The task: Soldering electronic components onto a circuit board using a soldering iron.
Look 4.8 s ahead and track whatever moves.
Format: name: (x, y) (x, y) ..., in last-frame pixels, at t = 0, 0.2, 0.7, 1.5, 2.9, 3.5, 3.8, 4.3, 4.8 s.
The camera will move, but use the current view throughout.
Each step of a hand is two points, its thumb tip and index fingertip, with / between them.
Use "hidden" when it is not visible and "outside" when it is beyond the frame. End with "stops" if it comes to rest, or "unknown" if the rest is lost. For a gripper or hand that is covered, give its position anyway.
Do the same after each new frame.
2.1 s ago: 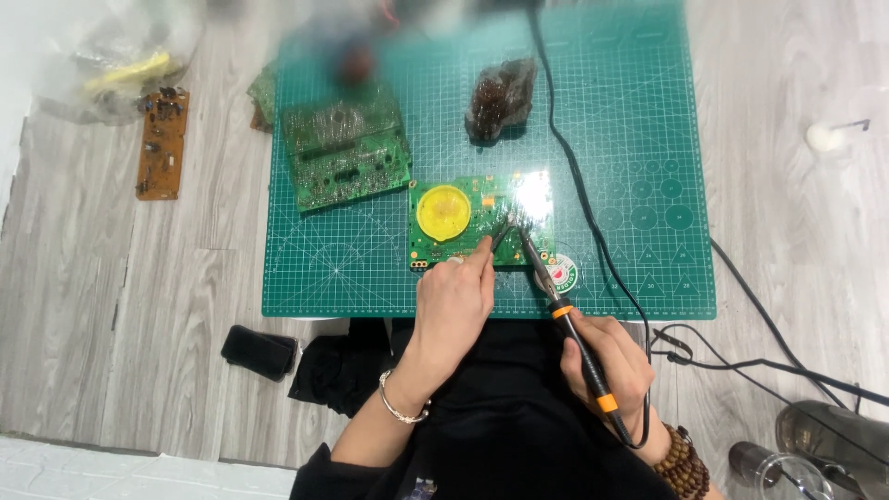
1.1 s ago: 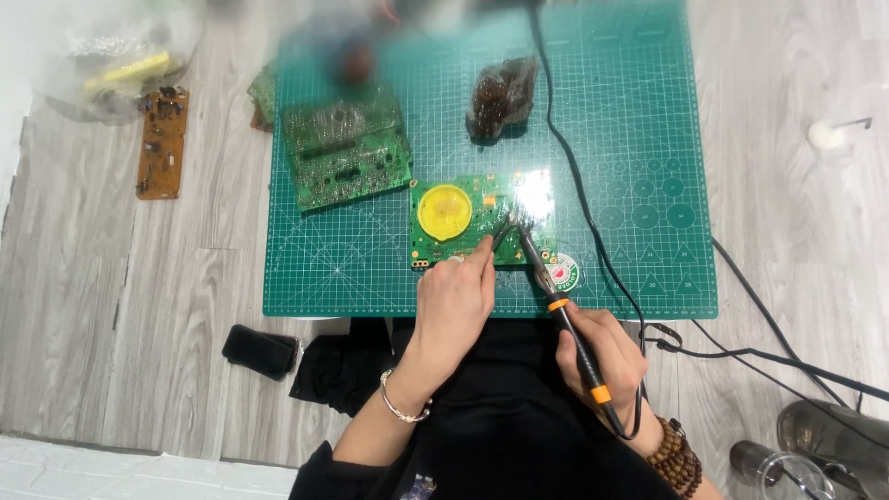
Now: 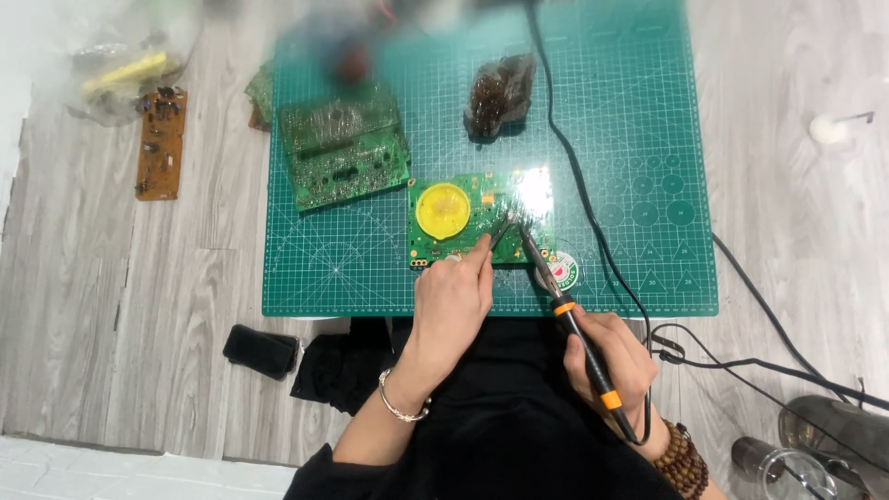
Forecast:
black and orange soldering iron: (569, 319) (566, 312) (566, 314) (576, 297) (591, 303) (581, 309) (571, 311) (575, 313) (587, 300)
right hand: (570, 332)/(578, 318) (567, 327)/(570, 310) (565, 326)/(576, 312) (579, 308)/(582, 292) (597, 317)/(599, 298) (581, 322)/(588, 298) (571, 323)/(577, 306) (572, 327)/(576, 303) (590, 318)/(591, 295)

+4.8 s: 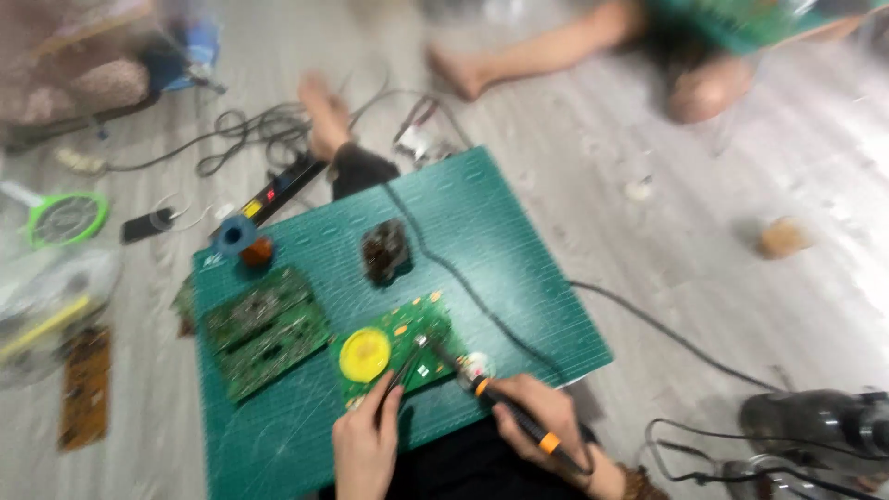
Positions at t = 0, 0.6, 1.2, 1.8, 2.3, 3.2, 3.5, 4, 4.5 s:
black and orange soldering iron: (490, 394) (503, 395) (511, 379) (506, 380) (509, 385) (516, 386) (512, 378) (515, 374) (515, 368)
metal tweezers: (404, 367) (396, 362) (389, 344) (400, 345) (402, 348) stops
left hand: (397, 395)/(391, 380) (382, 375)/(381, 360) (374, 352)/(377, 341) (389, 348)/(386, 342) (394, 348)/(389, 343) (390, 354)/(383, 350) (394, 354)/(383, 350) stops
right hand: (499, 410)/(491, 389) (509, 407)/(503, 383) (523, 385)/(515, 368) (522, 377)/(509, 370) (523, 382)/(511, 375) (530, 385)/(517, 378) (528, 374)/(514, 370) (531, 369)/(516, 365) (533, 361)/(517, 361)

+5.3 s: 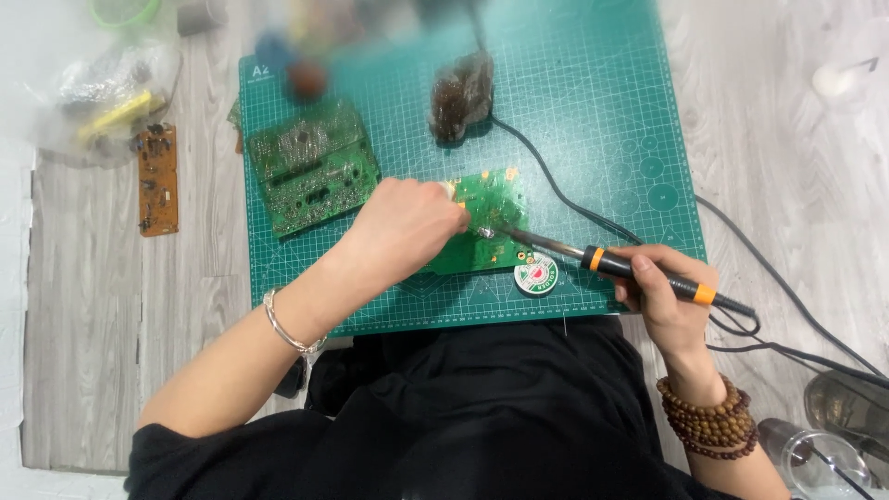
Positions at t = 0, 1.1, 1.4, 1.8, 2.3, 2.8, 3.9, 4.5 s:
black and orange soldering iron: (610, 264) (618, 267) (592, 268) (584, 270) (581, 268) (584, 268) (584, 282) (572, 283)
left hand: (465, 223)/(439, 220) (452, 218)/(440, 227) (455, 222)/(431, 231) (448, 225)/(435, 235) (450, 224)/(438, 230) (450, 221)/(437, 230) (453, 221)/(442, 238) (455, 224)/(445, 241)
right hand: (638, 254)/(611, 251) (648, 263)/(624, 259) (609, 275)/(596, 256) (599, 280)/(588, 260) (596, 275)/(585, 259) (596, 275)/(590, 257) (592, 295)/(591, 274) (579, 298)/(578, 277)

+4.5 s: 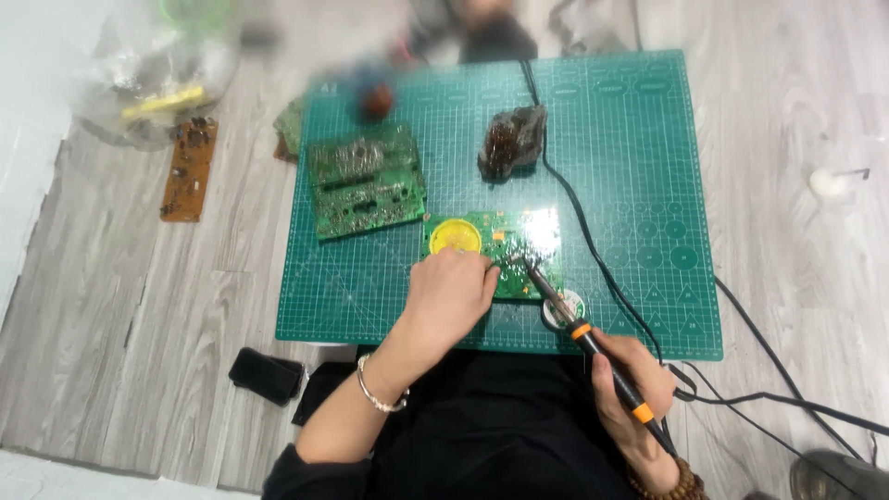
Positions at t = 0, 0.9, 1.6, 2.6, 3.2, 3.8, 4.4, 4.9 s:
black and orange soldering iron: (589, 342) (587, 337) (564, 349) (578, 357) (589, 331) (609, 332) (597, 343) (582, 348)
left hand: (488, 269)/(475, 283) (486, 275)/(482, 273) (492, 273)/(485, 282) (490, 277)/(485, 280) (495, 285)/(495, 276) (490, 282)/(490, 272) (482, 280)/(478, 274) (489, 282)/(487, 276)
right hand: (594, 356)/(595, 337) (591, 350)/(594, 331) (559, 366)/(570, 347) (581, 370)/(586, 356) (591, 344)/(597, 327) (611, 346)/(618, 327) (596, 357)/(604, 338) (583, 364)/(593, 343)

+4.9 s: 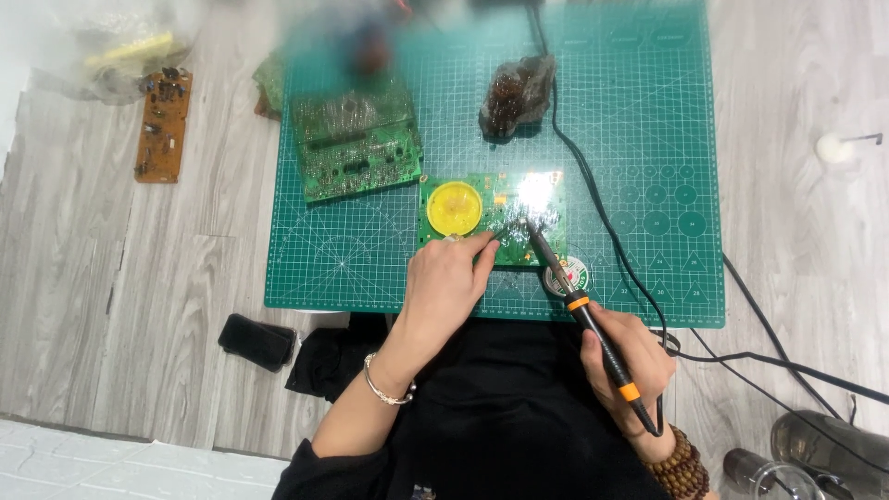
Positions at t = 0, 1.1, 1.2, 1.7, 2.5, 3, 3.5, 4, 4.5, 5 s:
black and orange soldering iron: (583, 314) (580, 316) (577, 318) (580, 315) (593, 310) (599, 309) (612, 305) stops
right hand: (583, 330)/(594, 310) (579, 332)/(591, 314) (573, 333)/(587, 314) (579, 330)/(591, 312) (592, 326)/(600, 309) (602, 323)/(609, 303) (620, 318)/(619, 298) (631, 314)/(626, 295) stops

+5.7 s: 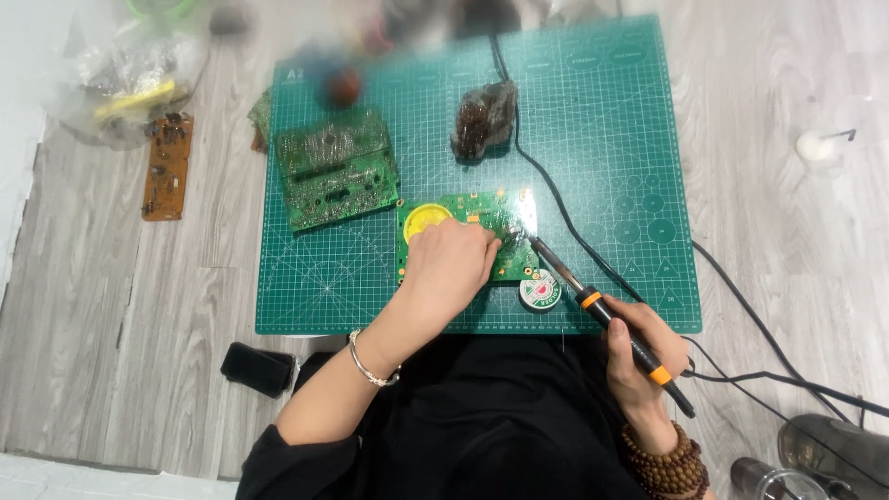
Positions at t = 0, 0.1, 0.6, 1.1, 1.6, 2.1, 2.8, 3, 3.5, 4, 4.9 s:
black and orange soldering iron: (599, 308) (598, 308) (596, 306) (587, 310) (580, 315) (586, 314) (588, 316) (582, 316) (598, 312) (587, 310) (580, 316)
metal tweezers: (503, 236) (503, 236) (503, 234) (502, 233) (504, 235) (505, 237) (502, 235) (502, 235) (463, 233) (472, 247) (475, 240)
left hand: (490, 240)/(472, 255) (490, 240)/(474, 253) (490, 238)/(475, 253) (489, 238)/(476, 251) (490, 238)/(477, 252) (491, 240)/(478, 252) (491, 241)/(476, 254) (491, 240)/(476, 253) (452, 242)/(451, 242) (458, 254)/(453, 251) (464, 246)/(461, 240)
right hand: (611, 319)/(606, 299) (610, 319)/(606, 299) (606, 316)/(603, 298) (589, 322)/(593, 306) (581, 325)/(590, 316) (589, 324)/(594, 310) (592, 328)/(597, 312) (584, 327)/(591, 312) (611, 323)/(606, 304) (599, 318)/(594, 302) (593, 325)/(588, 307)

